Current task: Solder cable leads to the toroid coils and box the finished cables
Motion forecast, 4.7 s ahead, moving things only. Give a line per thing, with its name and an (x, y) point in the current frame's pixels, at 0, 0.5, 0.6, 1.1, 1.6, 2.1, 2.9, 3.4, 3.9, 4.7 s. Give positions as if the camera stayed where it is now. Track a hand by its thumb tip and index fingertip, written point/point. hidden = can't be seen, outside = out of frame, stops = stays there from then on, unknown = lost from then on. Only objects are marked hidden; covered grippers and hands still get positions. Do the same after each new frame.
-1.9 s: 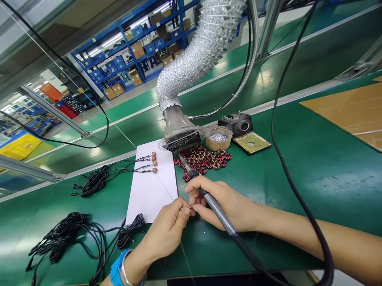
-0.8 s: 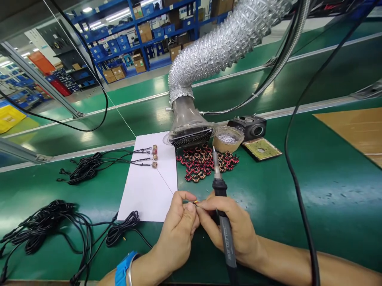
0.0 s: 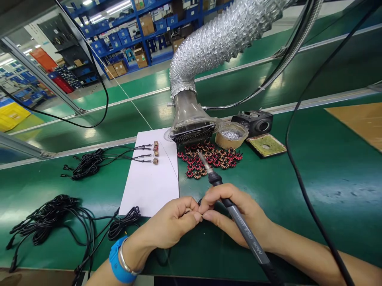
soldering iron: (231, 209) (232, 217) (232, 217) (232, 218) (229, 213) (226, 212) (228, 218) (277, 224) (286, 231) (282, 246)
copper-wound toroid coil: hidden hidden hidden hidden hidden (205, 218) (202, 215) (208, 208) stops
thin solder wire: (162, 146) (160, 146) (161, 146) (161, 147) (161, 151) (149, 167) (150, 167) (151, 167) (153, 168) (155, 169)
left hand: (207, 211)/(195, 221) (208, 217)/(196, 224) (210, 220)/(197, 225) (214, 227)/(198, 231) (208, 225)/(209, 228) (207, 225)/(209, 226) (196, 214)/(197, 222) (193, 204)/(195, 211) (197, 204)/(198, 211) (200, 206)/(198, 213)
right hand: (206, 213)/(207, 204) (212, 219)/(208, 217) (212, 219)/(208, 217) (215, 219)/(209, 221) (214, 217)/(205, 215) (214, 217)/(204, 215) (213, 216)/(205, 220) (246, 214)/(242, 188) (252, 219)/(244, 213) (253, 236)/(238, 224)

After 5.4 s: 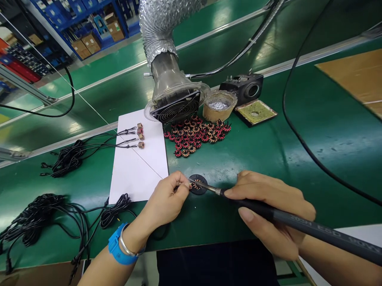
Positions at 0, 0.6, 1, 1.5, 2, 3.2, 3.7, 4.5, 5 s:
soldering iron: (272, 214) (231, 192) (206, 195) (209, 190) (212, 189) (293, 214) (290, 219) (301, 221) (239, 184)
left hand: (188, 184)/(187, 191) (188, 182)/(187, 192) (190, 185)/(184, 197) (191, 184)/(190, 194) (191, 186)/(190, 196) (192, 187)/(191, 199) (193, 188)/(191, 199) (193, 188)/(191, 200) (188, 180)/(190, 192)
right hand: (243, 209)/(227, 200) (210, 182)/(199, 184) (199, 188)/(186, 190) (202, 188)/(186, 183) (202, 189)/(188, 179) (257, 210)/(241, 200) (256, 216)/(237, 205) (262, 215)/(244, 200) (217, 179)/(207, 177)

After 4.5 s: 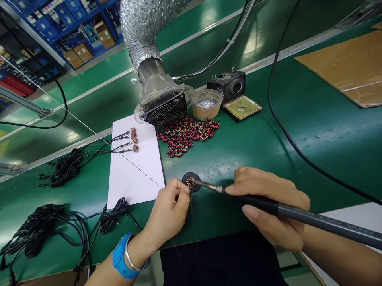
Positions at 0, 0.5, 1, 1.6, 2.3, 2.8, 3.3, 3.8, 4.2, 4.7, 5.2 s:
soldering iron: (276, 208) (224, 179) (203, 180) (206, 188) (212, 190) (274, 182) (269, 187) (273, 196) (278, 193) (281, 149) (256, 125)
left hand: (187, 187)/(186, 198) (181, 180)/(184, 190) (185, 183)/(184, 196) (184, 182)/(185, 196) (190, 184)/(187, 194) (189, 180)/(188, 186) (190, 180)/(188, 188) (190, 180)/(188, 189) (191, 181)/(189, 189) (189, 182)/(187, 191) (188, 180)/(186, 190)
right hand: (245, 206)/(226, 193) (205, 176)/(195, 175) (193, 180)/(181, 180) (194, 183)/(183, 183) (200, 186)/(187, 186) (242, 182)/(228, 173) (238, 187)/(228, 180) (241, 196)/(226, 188) (245, 193)/(232, 184) (244, 146)/(235, 135) (234, 124)/(226, 112)

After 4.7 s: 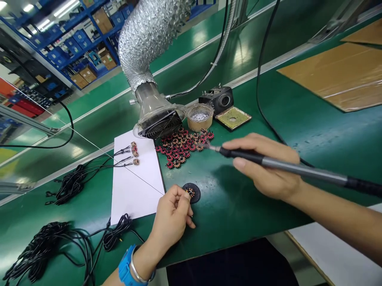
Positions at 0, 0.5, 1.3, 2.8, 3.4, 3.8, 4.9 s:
soldering iron: (264, 160) (243, 138) (259, 208) (261, 207) (263, 206) (263, 206) (196, 188)
bundled black cable: (117, 232) (120, 229) (119, 228) (120, 227) (120, 226) (120, 227) (124, 225)
right hand: (233, 159)/(223, 149) (224, 137)/(216, 127) (235, 209)/(217, 199) (235, 207)/(220, 200) (239, 207)/(221, 196) (238, 206)/(220, 196) (191, 189)/(178, 184)

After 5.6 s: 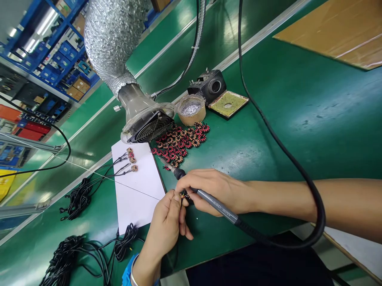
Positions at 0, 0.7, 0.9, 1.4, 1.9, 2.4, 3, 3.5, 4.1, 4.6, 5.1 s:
soldering iron: (199, 192) (206, 196) (208, 200) (206, 184) (209, 185) (209, 187) (210, 187) (208, 187) (206, 188) (208, 185) (213, 189)
copper-wound toroid coil: (184, 195) (190, 197) (191, 199) (195, 196) (202, 197) (205, 205) (205, 196) (206, 198) (206, 197) stops
bundled black cable: (125, 241) (122, 244) (122, 245) (112, 256) (115, 252) (115, 250) stops
thin solder wire: (131, 188) (139, 183) (139, 180) (128, 182) (129, 169) (130, 167) (134, 177) (133, 179) stops
left hand: (181, 193)/(186, 206) (193, 206)/(190, 193) (192, 206)/(191, 193) (186, 210)/(188, 206) (188, 207)/(195, 204) (188, 209)/(195, 205) (190, 207)/(195, 209) (189, 204)/(195, 210) stops
right hand: (192, 195)/(179, 196) (199, 196)/(186, 195) (197, 200)/(188, 200) (198, 205)/(187, 188) (196, 196)/(190, 190) (196, 198)/(188, 194) (196, 200)/(186, 191) (203, 205)/(188, 196) (201, 205)/(186, 195) (203, 204)/(184, 189) (196, 202)/(184, 192)

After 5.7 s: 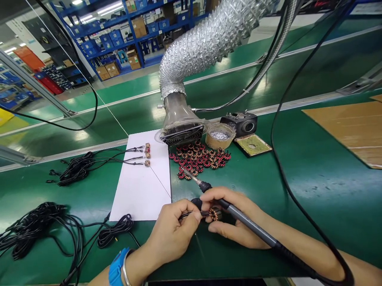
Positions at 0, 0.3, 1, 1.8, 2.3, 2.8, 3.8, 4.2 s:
soldering iron: (229, 208) (228, 205) (223, 207) (233, 211) (240, 209) (234, 190) (147, 173) (148, 170)
copper-wound toroid coil: (215, 213) (211, 214) (211, 221) (211, 216) hidden hidden (140, 168) (141, 167)
bundled black cable: (115, 230) (114, 230) (113, 232) (112, 232) (154, 262) (98, 239) (70, 179) (72, 179)
thin solder wire: (149, 167) (149, 167) (148, 168) (147, 167) (102, 145) (82, 170) (71, 136) (121, 144)
left hand: (199, 212)/(200, 222) (196, 212)/(195, 224) (196, 212)/(196, 225) (199, 215)/(198, 227) (135, 227)/(143, 231) (93, 240)/(94, 227) (73, 178)/(78, 173) (133, 172)/(133, 169)
right hand: (211, 226)/(202, 202) (211, 226)/(202, 201) (219, 235)/(203, 206) (212, 218)/(211, 212) (223, 221)/(219, 214) (215, 200)/(214, 194) (143, 170)/(138, 170) (139, 171)/(139, 164)

